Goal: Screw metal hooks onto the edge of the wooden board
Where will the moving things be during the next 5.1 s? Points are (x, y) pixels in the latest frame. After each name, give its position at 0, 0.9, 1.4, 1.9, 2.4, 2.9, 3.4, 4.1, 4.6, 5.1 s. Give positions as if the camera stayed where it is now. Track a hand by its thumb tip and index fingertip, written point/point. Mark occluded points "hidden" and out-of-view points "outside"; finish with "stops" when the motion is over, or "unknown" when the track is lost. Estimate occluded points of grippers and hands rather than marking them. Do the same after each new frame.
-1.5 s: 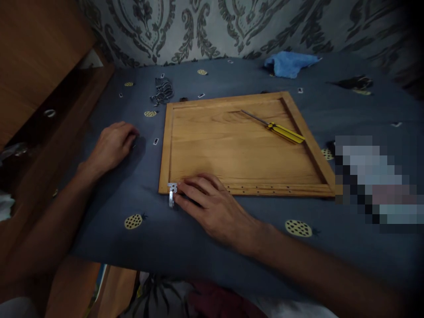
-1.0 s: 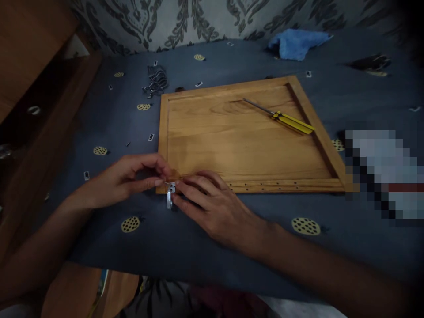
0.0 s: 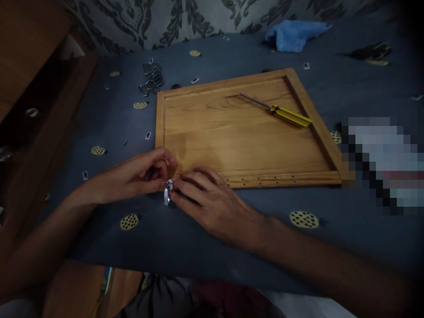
left hand: (173, 181)/(177, 170) (173, 181)/(178, 169) (169, 208)/(170, 171) (172, 207)/(167, 167) (173, 207)/(164, 169) (172, 206)/(166, 169) (172, 206)/(167, 169) (173, 210)/(168, 164) (173, 207)/(167, 167) (174, 206)/(165, 163)
right hand: (179, 199)/(170, 194) (179, 199)/(170, 194) (178, 201)/(170, 195) (179, 201)/(170, 196) (177, 199)/(171, 195) (179, 200)/(170, 194) (179, 201)/(170, 194) (178, 201)/(171, 196) (178, 201)/(171, 195) (171, 185)/(166, 183)

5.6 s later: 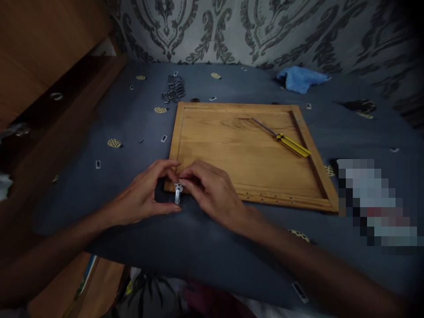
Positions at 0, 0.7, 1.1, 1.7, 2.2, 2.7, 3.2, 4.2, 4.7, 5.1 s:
yellow and black screwdriver: (282, 138) (282, 138) (282, 138) (282, 138) (282, 138) (282, 138) (282, 138) (282, 138) (283, 143) (298, 133)
left hand: (181, 207)/(181, 166) (179, 206)/(179, 166) (179, 206)/(178, 165) (179, 207)/(177, 166) (179, 207)/(177, 166) (179, 207)/(177, 167) (179, 208)/(180, 169) (175, 200)/(176, 183) (178, 203)/(178, 184) (179, 204)/(177, 184)
right hand: (182, 177)/(179, 181) (181, 180)/(180, 183) (178, 181)/(178, 184) (178, 182)/(176, 183) (191, 188)/(183, 188) (191, 195)/(180, 190) (187, 195)/(179, 194) (194, 189)/(184, 184) (292, 153)/(281, 145) unknown

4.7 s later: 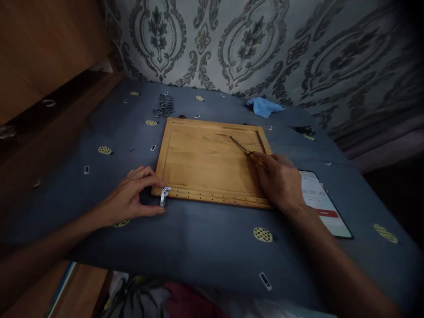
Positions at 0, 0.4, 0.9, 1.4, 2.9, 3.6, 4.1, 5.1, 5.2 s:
yellow and black screwdriver: (252, 155) (240, 146) (192, 158) (186, 163) (182, 165) (186, 157) (180, 163) stops
right hand: (258, 164)/(251, 157) (258, 107)/(266, 132) (189, 140)/(195, 143) (178, 150)/(190, 156) (159, 171)/(180, 168) (171, 156)/(184, 161) (162, 168)/(175, 168) (169, 161)/(179, 167) (169, 161)/(178, 166)

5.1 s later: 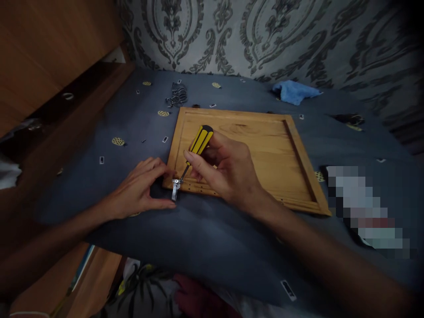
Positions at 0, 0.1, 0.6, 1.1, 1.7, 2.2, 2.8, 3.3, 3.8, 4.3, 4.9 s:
yellow and black screwdriver: (195, 153) (195, 153) (195, 153) (197, 151) (199, 152) (196, 153) (190, 154) (182, 151) (184, 149) (185, 150) (188, 147)
left hand: (178, 203)/(172, 180) (175, 203)/(169, 182) (172, 204)/(179, 187) (177, 202)/(172, 168) stops
right hand: (182, 152)/(193, 159) (183, 152)/(192, 158) (182, 153)/(192, 158) (179, 154)/(192, 158) (184, 147)/(197, 155) (179, 152)/(195, 160) (170, 155)/(194, 153) (160, 158)/(176, 153) (165, 157)/(185, 152) (165, 156)/(183, 151) (165, 149)/(181, 146)

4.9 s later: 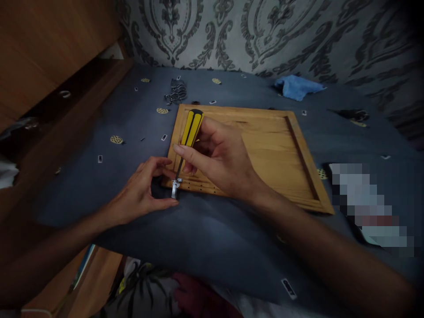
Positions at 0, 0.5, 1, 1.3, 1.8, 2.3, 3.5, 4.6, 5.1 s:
yellow and black screwdriver: (186, 145) (183, 148) (185, 151) (189, 148) (186, 152) hidden hidden (180, 153) (187, 142)
right hand: (162, 147)/(179, 144) (171, 158)/(177, 153) (162, 159)/(180, 159) (166, 152)/(184, 153) (166, 155)/(180, 155) unknown

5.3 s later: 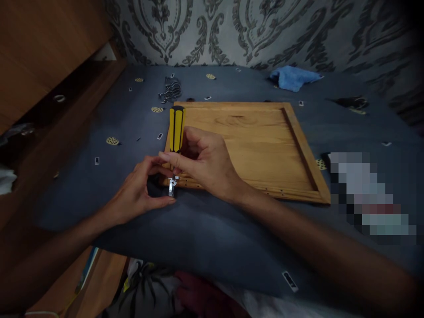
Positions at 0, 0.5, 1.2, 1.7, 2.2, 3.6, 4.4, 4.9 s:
yellow and black screwdriver: (176, 145) (172, 150) (171, 151) (170, 152) hidden (184, 125) (169, 149) (174, 143)
right hand: (150, 153)/(169, 153) (147, 158)/(178, 161) (152, 159)/(173, 161) (149, 162)/(172, 165) unknown

